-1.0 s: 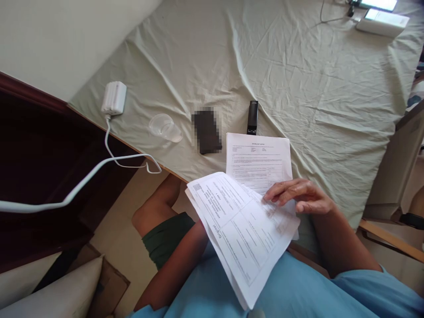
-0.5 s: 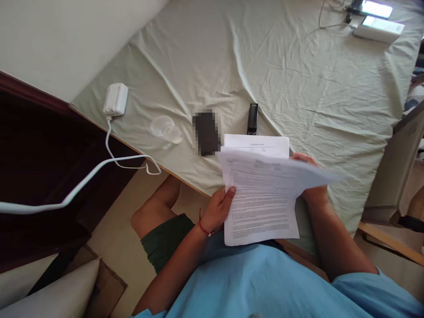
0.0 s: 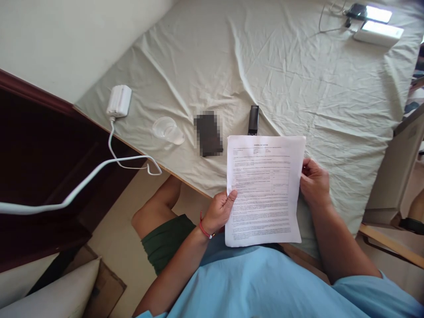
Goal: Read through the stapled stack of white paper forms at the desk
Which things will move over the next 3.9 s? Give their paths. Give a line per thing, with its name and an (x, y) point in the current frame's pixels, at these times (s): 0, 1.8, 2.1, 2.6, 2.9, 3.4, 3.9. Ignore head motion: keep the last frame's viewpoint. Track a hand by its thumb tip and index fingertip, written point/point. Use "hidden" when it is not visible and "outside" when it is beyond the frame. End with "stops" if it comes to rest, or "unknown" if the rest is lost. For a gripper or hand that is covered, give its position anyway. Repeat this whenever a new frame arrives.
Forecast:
stack of white paper forms: (264, 190) (264, 193) (262, 190) (267, 198) (271, 201) (265, 206) (266, 210)
right hand: (289, 168)/(291, 166) (316, 172)/(303, 164) (305, 162)/(312, 147) (308, 163)/(309, 149) (292, 174)/(290, 173) (296, 157)/(305, 136) (255, 152)/(256, 159)

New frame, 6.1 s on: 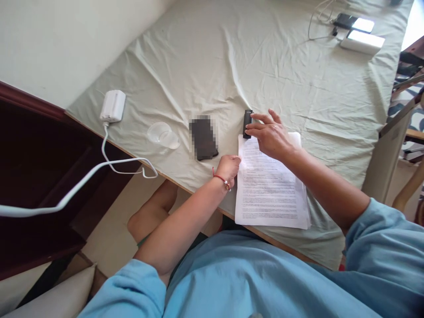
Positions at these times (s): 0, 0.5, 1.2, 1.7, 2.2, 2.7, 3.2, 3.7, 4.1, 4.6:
stack of white paper forms: (271, 183) (270, 187) (256, 187) (256, 185) (254, 187) (253, 186) (252, 188) (254, 186) (258, 187) (259, 186)
right hand: (259, 136)/(240, 136) (263, 127)/(251, 124) (275, 173)/(273, 171) (274, 180)/(271, 177) (274, 180)/(272, 178) (273, 181)/(270, 178) (283, 166)/(280, 168) (285, 165)/(281, 167) (289, 166)/(284, 170) (291, 165)/(286, 170)

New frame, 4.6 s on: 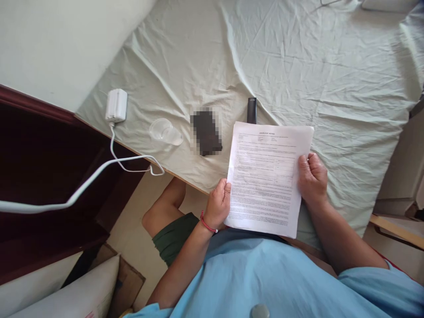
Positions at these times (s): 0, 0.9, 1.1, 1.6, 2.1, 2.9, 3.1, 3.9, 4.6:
left hand: (233, 182)/(231, 191) (229, 183)/(229, 193) (229, 185)/(229, 194) (228, 184)/(229, 194) (228, 184)/(228, 194) (227, 172)/(232, 175) stops
right hand: (301, 155)/(296, 162) (300, 155)/(295, 158) (300, 155)/(294, 158) (299, 155)/(295, 160) (299, 155)/(295, 160) (299, 156)/(295, 163) (295, 156)/(293, 164) (294, 157)/(295, 161) (292, 159)/(295, 164)

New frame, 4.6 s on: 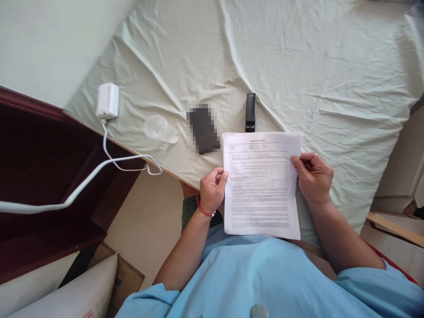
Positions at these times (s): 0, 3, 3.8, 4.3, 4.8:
stack of white paper forms: (261, 184) (260, 184) (259, 183) (251, 192) (259, 183)
right hand: (292, 157)/(294, 162) (291, 163)/(293, 157) (292, 176)/(294, 174) (300, 239)/(289, 237) (290, 163)/(288, 160)

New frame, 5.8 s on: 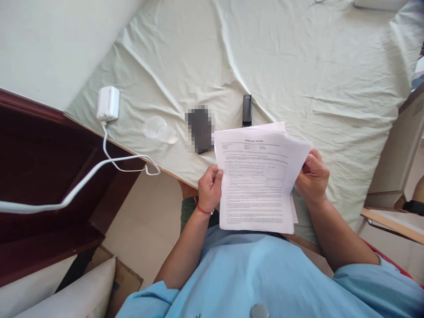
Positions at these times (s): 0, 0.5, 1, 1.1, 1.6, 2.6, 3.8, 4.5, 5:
stack of white paper forms: (256, 180) (248, 185) (256, 178) (257, 178) (262, 184) (266, 197) (261, 196) (258, 178) (261, 168)
left hand: (223, 170)/(223, 174) (223, 173)/(221, 180) (223, 171)/(223, 172) (223, 172)/(223, 174) (223, 175)/(225, 176) (249, 183)/(251, 175) (246, 166)/(241, 159) (230, 160)/(233, 150) (239, 178)/(243, 169)
right hand: (286, 165)/(289, 168) (276, 205)/(274, 205) (286, 165)/(295, 142) (282, 164)/(296, 138) (286, 164)/(280, 160) (254, 143)/(246, 139) (234, 150)/(227, 152) (274, 160)/(269, 153) (284, 152)/(276, 145)

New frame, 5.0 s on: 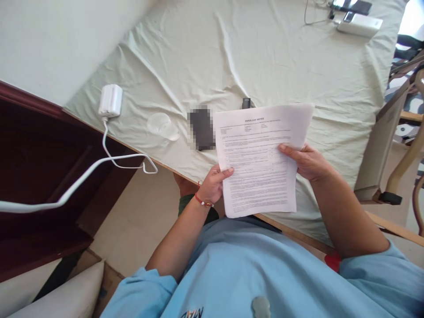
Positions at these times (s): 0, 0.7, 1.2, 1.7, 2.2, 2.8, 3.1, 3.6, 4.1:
stack of white paper forms: (259, 162) (257, 170) (266, 174) (267, 168) (271, 162) (271, 163) (270, 171) (255, 179) (258, 177)
left hand: (240, 170)/(243, 163) (241, 166)/(244, 167) (242, 161)/(242, 164) (247, 156)/(245, 161) (252, 155)/(247, 164) (251, 159)/(245, 164) (250, 164)/(245, 172) (230, 176)/(233, 182) (231, 171)/(229, 181)
right hand: (279, 147)/(272, 143) (274, 146)/(268, 147) (276, 143)/(277, 152) (278, 138)/(279, 146) (290, 133)/(290, 127) (260, 128)/(242, 119) (266, 126)/(255, 112) (289, 142)/(290, 137) (281, 145)/(281, 152)

